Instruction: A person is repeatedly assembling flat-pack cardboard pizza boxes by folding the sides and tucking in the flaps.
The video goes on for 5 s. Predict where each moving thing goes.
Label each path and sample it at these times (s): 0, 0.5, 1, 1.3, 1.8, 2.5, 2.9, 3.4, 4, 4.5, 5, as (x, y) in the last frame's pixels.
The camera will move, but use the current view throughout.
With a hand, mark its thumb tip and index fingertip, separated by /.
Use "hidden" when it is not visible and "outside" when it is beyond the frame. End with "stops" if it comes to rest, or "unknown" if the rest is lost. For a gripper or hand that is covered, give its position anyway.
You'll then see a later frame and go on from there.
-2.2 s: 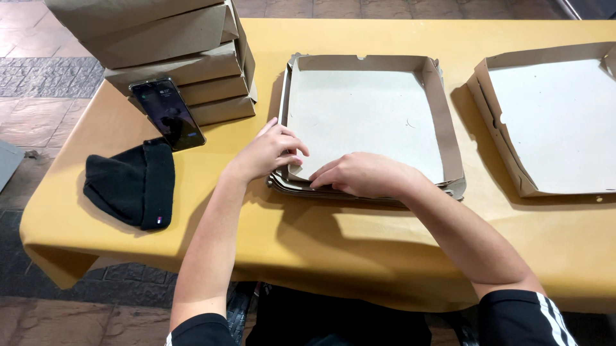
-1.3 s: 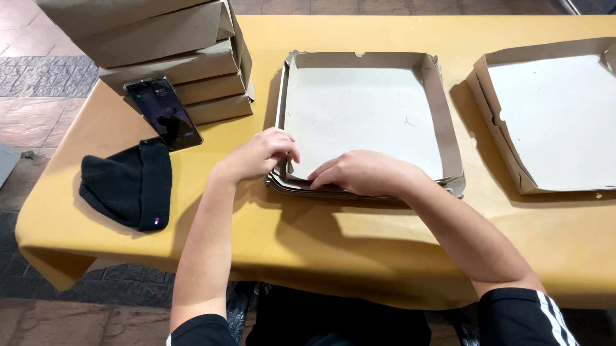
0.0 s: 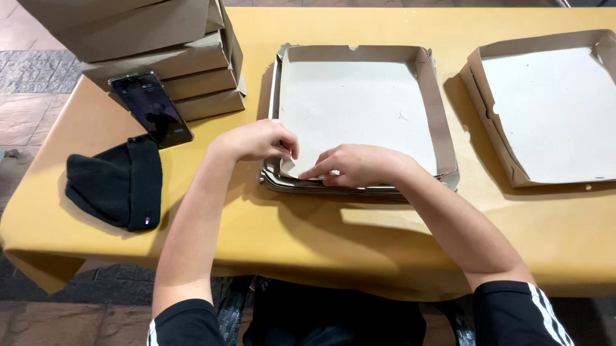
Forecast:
cardboard pizza box tray: (358, 115) (357, 116) (356, 116) (358, 115) (358, 118) (350, 118) (347, 121) (349, 121) (351, 121) (357, 123) (357, 123)
cardboard pizza box tray: (556, 110) (556, 110) (556, 110) (556, 110) (556, 110) (556, 110) (556, 110) (556, 110) (556, 110) (556, 110) (570, 108)
left hand: (289, 159)/(294, 159) (289, 161)/(288, 161) (284, 158)/(289, 155) (290, 160)/(295, 158) (288, 160)/(288, 158) (294, 181)/(295, 156) (293, 180)/(294, 155) (293, 180)/(296, 155) (295, 180)/(298, 157) (332, 184)/(335, 172) (356, 179)/(355, 177)
right hand: (326, 183)/(304, 179) (326, 185)/(304, 177) (320, 184)/(300, 177) (301, 180)/(283, 170) (299, 191)/(281, 176) (297, 196)/(299, 183) (340, 182)/(331, 161) (388, 181)/(393, 150) (411, 169)/(414, 150) (511, 155)/(517, 152) (518, 154)/(517, 156)

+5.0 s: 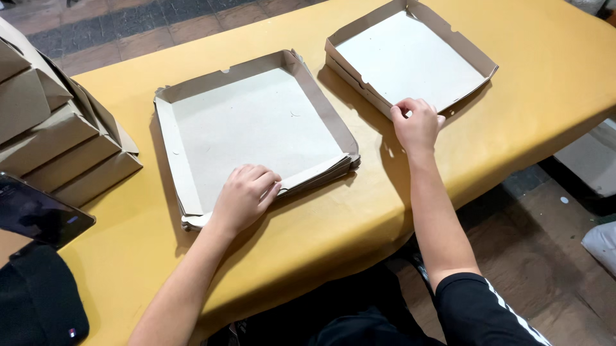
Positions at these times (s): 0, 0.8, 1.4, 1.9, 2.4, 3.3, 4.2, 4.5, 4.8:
cardboard pizza box tray: (409, 60) (399, 66) (399, 66) (393, 65) (377, 51) (247, 122) (249, 131) stops
left hand: (278, 185)/(276, 184) (278, 188)/(275, 188) (277, 189)/(274, 188) (278, 190)/(275, 188) (276, 186)/(272, 183) (273, 182)/(272, 175) (330, 158)/(324, 158) (332, 149)/(325, 153) (332, 149)/(330, 155)
right hand: (393, 108)/(394, 110) (376, 113)/(371, 102) (373, 113)/(373, 107) (371, 101)/(375, 90) (368, 96)/(367, 86) (320, 162)/(317, 159) (336, 141)/(325, 127) (334, 149)/(325, 129) (336, 147)/(325, 129)

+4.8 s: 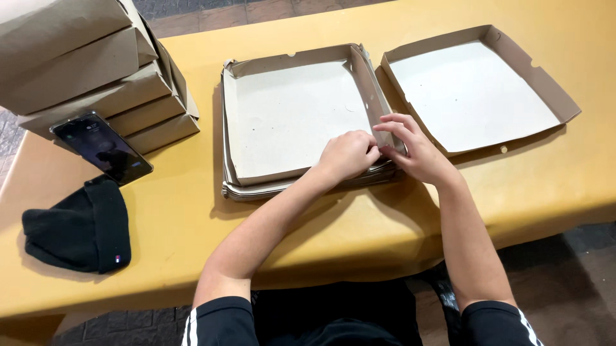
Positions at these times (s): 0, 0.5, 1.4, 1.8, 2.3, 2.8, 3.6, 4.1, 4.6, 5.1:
left hand: (377, 150)/(372, 156) (350, 145)/(347, 149) (231, 167)/(243, 166) (240, 164)/(249, 166) (244, 163)/(252, 160) (247, 163)/(252, 158) (245, 178)/(241, 175) (247, 177)/(246, 177) (245, 196)/(243, 162) (246, 198)/(245, 157)
right hand: (381, 149)/(375, 128) (402, 144)/(382, 127) (363, 148)/(359, 149) (296, 179)/(293, 176) (256, 179)/(249, 178) (254, 187)/(249, 185) (363, 67)/(358, 67) (381, 91)/(372, 81) (382, 98)/(378, 83) (380, 100)/(376, 87)

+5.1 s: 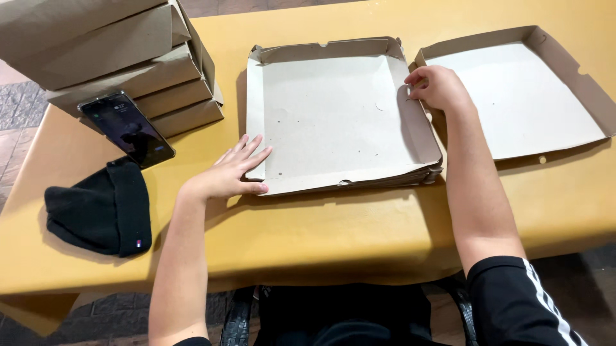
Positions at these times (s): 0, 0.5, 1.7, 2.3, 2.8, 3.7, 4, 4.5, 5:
cardboard pizza box tray: (334, 117) (336, 114) (306, 152) hidden hidden hidden hidden hidden hidden
cardboard pizza box tray: (513, 96) (517, 97) (355, 68) (337, 103) (330, 113) (331, 117) (334, 112) (331, 111) (337, 109)
left hand: (270, 192)/(270, 149) (281, 176)/(282, 150) (271, 149)/(262, 118) (277, 164)/(272, 164) (259, 160)/(272, 159) (271, 162)/(273, 160) (307, 160)/(304, 160) (403, 163)/(397, 159) (410, 154)/(399, 159)
right hand: (412, 99)/(409, 85) (439, 104)/(447, 77) (358, 125)/(341, 117) (350, 171)/(346, 166) (356, 170)/(345, 168) (393, 140)/(386, 131) (414, 134)/(416, 125) (423, 153)/(421, 131) (415, 142)/(413, 126)

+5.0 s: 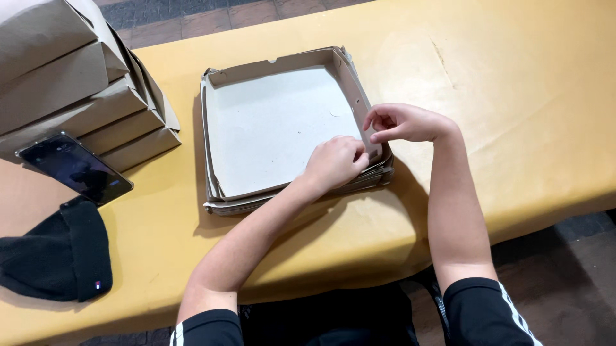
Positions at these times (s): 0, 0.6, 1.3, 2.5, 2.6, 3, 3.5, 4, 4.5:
cardboard pizza box tray: (283, 125) (287, 125) (278, 143) (257, 125) (258, 127) (269, 120) (284, 136) (288, 121) (278, 118)
left hand: (367, 157)/(358, 163) (345, 165)/(350, 167) (316, 197)/(329, 200) (189, 168)/(194, 174) (185, 165)/(195, 169) (168, 135)/(175, 139) (183, 124)/(194, 117) (262, 168)/(274, 158) (252, 162)/(260, 154)
right hand: (369, 146)/(367, 130) (363, 105)/(364, 108) (370, 100)/(361, 101) (360, 135)/(359, 131) (362, 129)/(362, 124) (384, 127)/(386, 120) (322, 191)/(319, 197) (269, 197)/(262, 185) (268, 200)/(260, 175)

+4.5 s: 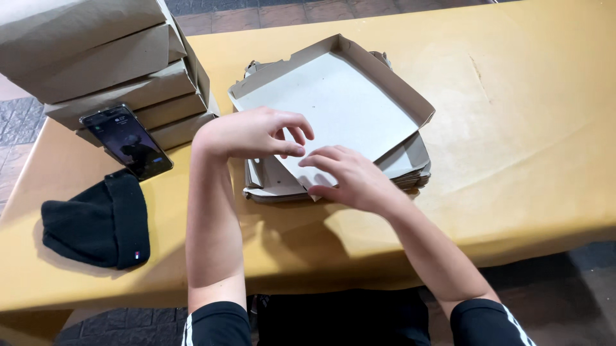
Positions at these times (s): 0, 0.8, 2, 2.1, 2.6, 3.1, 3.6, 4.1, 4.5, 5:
left hand: (302, 150)/(308, 144) (293, 158)/(291, 157) (261, 183)/(268, 180) (260, 181)/(267, 179) (265, 172)/(270, 171) (268, 170)/(266, 168) (272, 171)/(268, 169) (282, 175)/(274, 175) (287, 174)/(282, 176) (346, 172)/(340, 174)
right hand: (309, 190)/(304, 164) (286, 188)/(293, 186) (286, 184)/(289, 179) (286, 184)/(289, 179) (287, 186)/(291, 181) (286, 185)/(288, 181) (281, 193)/(282, 188) (297, 185)/(292, 179) (400, 130)/(396, 121) (411, 149)/(409, 131)

